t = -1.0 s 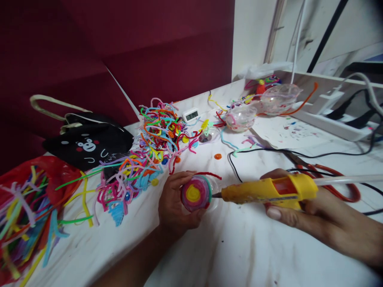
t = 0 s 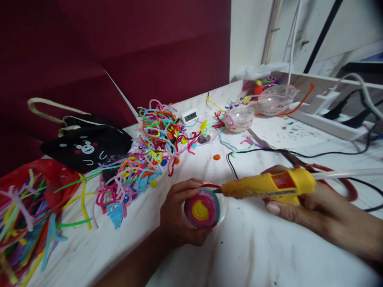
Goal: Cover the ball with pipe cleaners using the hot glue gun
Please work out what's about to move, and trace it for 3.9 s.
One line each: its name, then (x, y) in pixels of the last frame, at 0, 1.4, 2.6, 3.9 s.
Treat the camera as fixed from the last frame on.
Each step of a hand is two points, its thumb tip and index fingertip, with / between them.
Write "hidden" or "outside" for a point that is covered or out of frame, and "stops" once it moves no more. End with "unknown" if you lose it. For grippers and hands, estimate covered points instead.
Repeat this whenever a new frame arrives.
clear ball with colorful pipe cleaner spiral: (203, 207) (201, 205) (196, 199) (209, 217)
red pipe cleaner: (210, 185) (210, 183) (209, 178) (215, 194)
left hand: (215, 226)/(202, 192) (214, 226)/(199, 190) (209, 218)/(194, 183) (221, 247)/(209, 200)
right hand: (259, 207)/(281, 216) (262, 212)/(258, 202) unknown

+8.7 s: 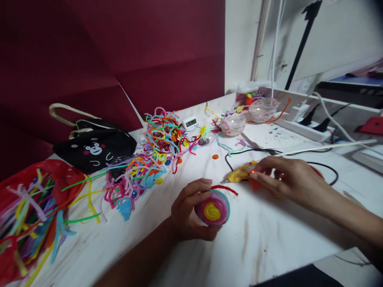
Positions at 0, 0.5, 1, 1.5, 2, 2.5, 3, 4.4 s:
clear ball with colorful pipe cleaner spiral: (212, 207) (214, 208) (213, 203) (210, 195) (207, 192) (207, 197) (204, 204) (205, 205)
red pipe cleaner: (224, 187) (224, 189) (223, 187) (223, 188) (220, 192) (219, 195) hidden (217, 209)
left hand: (221, 224)/(212, 195) (223, 223)/(215, 197) (220, 217)/(213, 192) (214, 204)/(209, 184) (210, 200)/(206, 182) (209, 205)/(205, 186) (208, 211)/(205, 195) (211, 212)/(206, 198)
right hand: (248, 175)/(255, 180) (228, 198)/(234, 197) (231, 200)/(231, 201) (224, 195)/(219, 194) (221, 193)/(217, 194) (223, 196)/(215, 198) (220, 202)/(212, 204) (219, 212)/(216, 219)

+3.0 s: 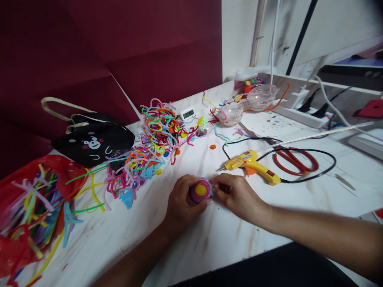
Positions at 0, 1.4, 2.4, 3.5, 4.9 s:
left hand: (205, 198)/(201, 183) (207, 198)/(202, 186) (204, 205)/(201, 176) (209, 210)/(211, 178) (209, 206)/(200, 172)
right hand: (216, 189)/(208, 191) (215, 198)/(211, 204) (216, 198)/(207, 196) (213, 200)/(204, 196) (213, 202)/(205, 192)

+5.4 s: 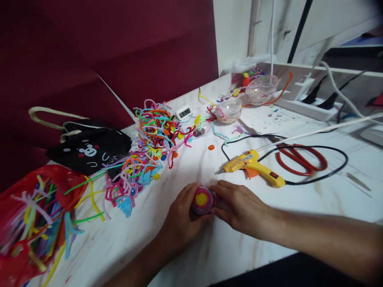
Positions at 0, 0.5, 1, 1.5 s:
yellow hot glue gun: (249, 160) (250, 160) (247, 160) (259, 145)
clear ball with colorful pipe cleaner spiral: (203, 200) (200, 194) (193, 187) (196, 190)
red pipe cleaner: hidden (204, 180) (197, 171) (201, 172)
left hand: (208, 213)/(203, 185) (209, 207)/(199, 179) (205, 199)/(192, 170) (208, 204)/(194, 171)
right hand: (212, 209)/(206, 198) (252, 173)/(251, 164) (251, 174)/(263, 173) (244, 169)/(255, 163)

